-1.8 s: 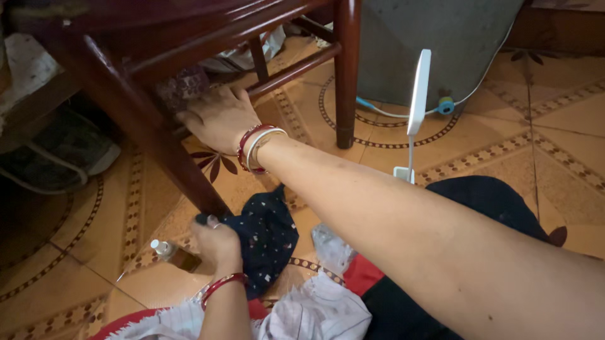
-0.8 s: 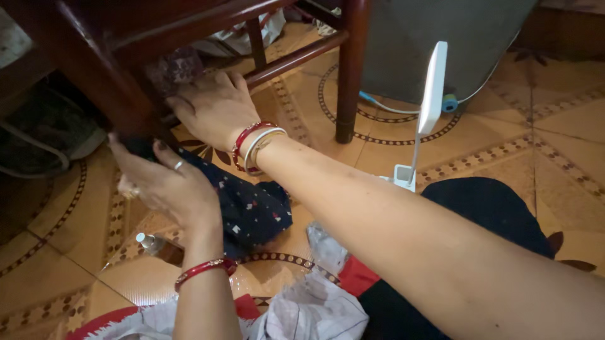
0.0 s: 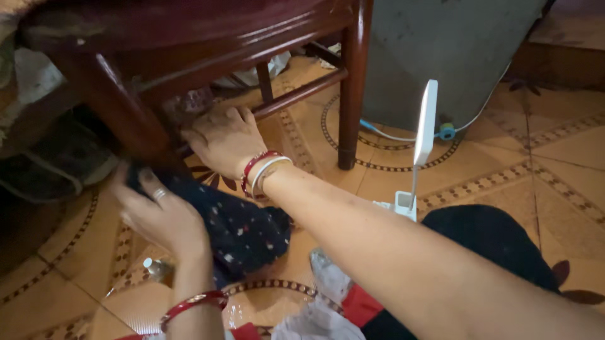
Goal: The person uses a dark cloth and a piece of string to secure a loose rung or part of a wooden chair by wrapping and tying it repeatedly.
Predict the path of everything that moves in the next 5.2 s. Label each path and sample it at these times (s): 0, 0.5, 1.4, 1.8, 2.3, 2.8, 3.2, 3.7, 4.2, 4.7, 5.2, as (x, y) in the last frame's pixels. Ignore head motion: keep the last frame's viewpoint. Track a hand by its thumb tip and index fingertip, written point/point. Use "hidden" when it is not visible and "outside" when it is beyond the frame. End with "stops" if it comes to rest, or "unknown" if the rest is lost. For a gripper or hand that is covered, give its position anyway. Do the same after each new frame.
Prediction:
dark patterned cloth: (236, 231) (241, 221) (240, 207) (248, 236) (235, 225) (225, 219) (223, 231) (232, 251) (242, 258) (242, 227) (235, 242)
left hand: (146, 171)/(123, 162) (147, 157)/(115, 148) (157, 123)/(82, 98) (178, 187)/(128, 147) (174, 132)/(166, 85) (126, 141)/(98, 86) (139, 162)/(105, 98) (144, 189)/(118, 127) (175, 214)/(129, 165) (144, 170)/(84, 122) (175, 186)/(138, 162)
right hand: (196, 144)/(189, 134) (194, 137)/(193, 128) (194, 138)/(194, 130) (191, 134)/(190, 123) (193, 136)/(193, 126) (190, 141)/(191, 127) (196, 147)/(187, 135) (189, 144)/(194, 134) (189, 148)/(190, 138) (189, 145)/(195, 136) (179, 149)/(180, 139)

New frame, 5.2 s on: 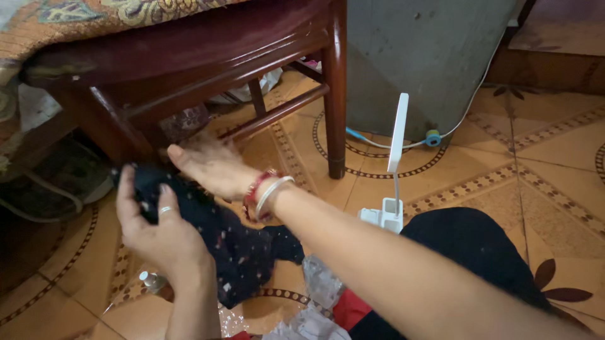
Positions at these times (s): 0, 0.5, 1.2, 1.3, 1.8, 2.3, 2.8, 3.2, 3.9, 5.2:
dark patterned cloth: (225, 244) (254, 212) (309, 193) (306, 211) (312, 197) (299, 199) (322, 192) (319, 189) (309, 199) (272, 220)
left hand: (167, 192)/(133, 171) (200, 151)/(187, 123) (225, 165)/(203, 126) (230, 160)/(204, 127) (219, 158)/(206, 143) (224, 158)/(206, 152) (216, 147)/(207, 150) (225, 154)/(207, 144) (223, 153)/(208, 145) (219, 149)/(207, 145)
right hand: (171, 158)/(174, 149) (225, 129)/(229, 108) (290, 110)/(279, 98) (260, 137)/(245, 115) (286, 114)/(274, 95) (291, 123)/(272, 100) (243, 158)/(222, 126) (293, 114)/(286, 90) (296, 124)/(284, 96) (248, 158)/(225, 125)

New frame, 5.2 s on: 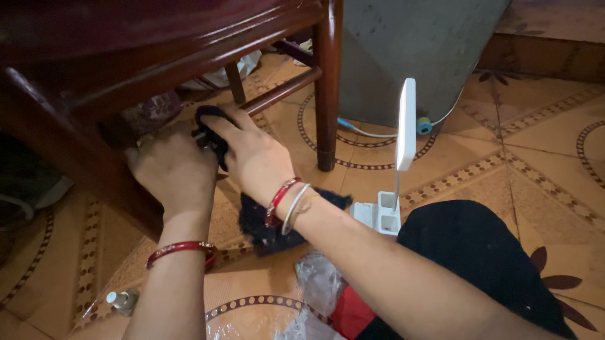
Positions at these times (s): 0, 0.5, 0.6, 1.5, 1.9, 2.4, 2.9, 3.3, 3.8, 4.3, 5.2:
dark patterned cloth: (265, 225) (298, 190) (277, 205) (257, 227) (308, 192) (282, 200) (263, 223) (304, 195) (282, 211) (266, 229) (275, 222)
right hand: (235, 156)/(207, 119) (277, 116)/(265, 86) (249, 153)/(237, 105) (224, 159)/(201, 123) (287, 108)/(276, 78) (273, 116)/(263, 82) (229, 150)/(206, 118) (283, 112)/(268, 83) (264, 128)/(247, 94) (227, 152)/(200, 120) (256, 132)/(235, 106)

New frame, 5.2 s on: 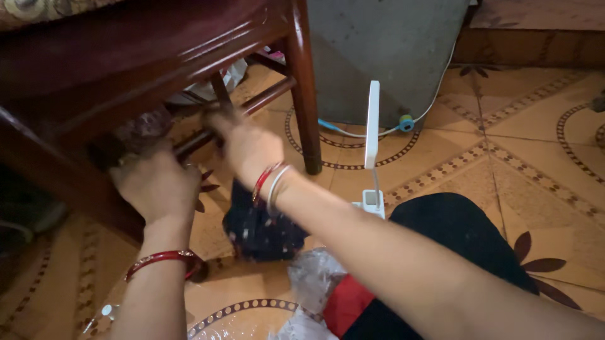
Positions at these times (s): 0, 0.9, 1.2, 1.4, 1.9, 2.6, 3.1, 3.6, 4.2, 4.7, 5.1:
dark patterned cloth: (260, 227) (295, 189) (267, 226) (252, 238) (266, 228) (265, 227) (290, 194) (249, 248) (254, 244) (261, 247) (260, 235)
wooden chair: (170, 87) (170, 87) (170, 87) (170, 87) (170, 87) (170, 87) (170, 87) (170, 87) (170, 87) (161, 81) (163, 98)
left hand: (186, 164)/(169, 146) (184, 166)/(167, 155) (183, 163)/(168, 156) (181, 163)/(170, 142) (183, 162)/(163, 157) (182, 160)/(166, 154) (182, 166)/(170, 154) (185, 165)/(163, 145) (1, 124)/outside (81, 132)/(52, 129) (134, 145)/(27, 149)
right hand: (236, 140)/(213, 117) (273, 106)/(259, 80) (226, 150)/(203, 121) (220, 162)/(196, 131) (221, 158)/(196, 124) (225, 158)/(202, 122) (268, 113)/(252, 84) (204, 164)/(177, 138) (196, 167)/(174, 138) (219, 165)/(195, 139) (237, 161)/(218, 130)

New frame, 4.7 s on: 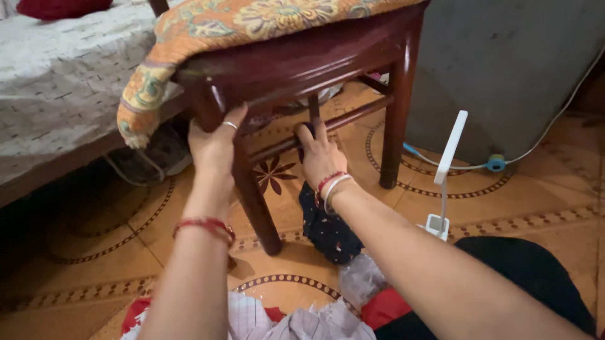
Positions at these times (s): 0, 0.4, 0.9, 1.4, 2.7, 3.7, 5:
dark patterned cloth: (328, 227) (330, 217) (345, 215) (368, 220) (367, 191) (345, 183) (350, 191)
wooden chair: (288, 80) (288, 92) (279, 101) (258, 88) (272, 83) (263, 84) (282, 60)
orange floral seat cover: (246, 24) (246, 24) (246, 24) (246, 24) (246, 24) (246, 24) outside
left hand: (241, 106)/(221, 101) (276, 119)/(212, 110) (306, 114)/(258, 119) (354, 77)/(327, 87) (312, 125)/(278, 116) (301, 130)/(294, 118) outside
right hand: (312, 152)/(299, 128) (326, 152)/(318, 125) (335, 137)/(334, 109) (348, 143)/(352, 123) (382, 123)/(406, 111) (357, 114)/(371, 85) (343, 123)/(335, 101)

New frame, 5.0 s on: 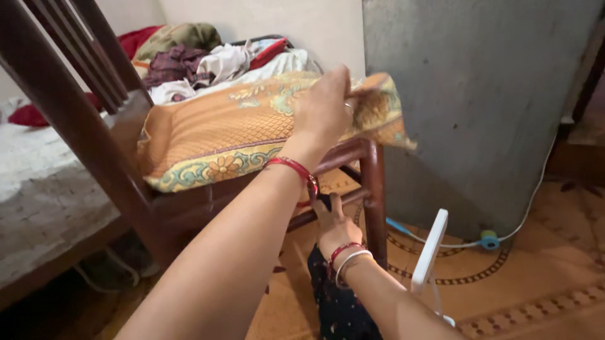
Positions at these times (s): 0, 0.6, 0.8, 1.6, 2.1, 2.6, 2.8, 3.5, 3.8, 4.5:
dark patterned cloth: (338, 302) (332, 296) (332, 305) (341, 324) (345, 318) (311, 322) (313, 325) (301, 326) (303, 324) (301, 334)
orange floral seat cover: (260, 127) (249, 130) (247, 131) (259, 106) (237, 131) stops
left hand: (346, 101)/(343, 86) (347, 120)/(361, 104) (335, 118)/(377, 81) (246, 135)/(282, 104) (274, 258)/(278, 215) (273, 245)/(261, 223) (265, 247)/(260, 224) (261, 248)/(257, 232) (256, 240)/(258, 234) (268, 252)/(262, 220)
right hand: (324, 225)/(314, 203) (321, 232)/(313, 203) (311, 239)/(313, 205) (325, 230)/(314, 205) (327, 228)/(315, 204) (284, 248)/(271, 218) (287, 249)/(269, 220) (270, 250)/(262, 226) (276, 246)/(263, 225) (280, 256)/(267, 223)

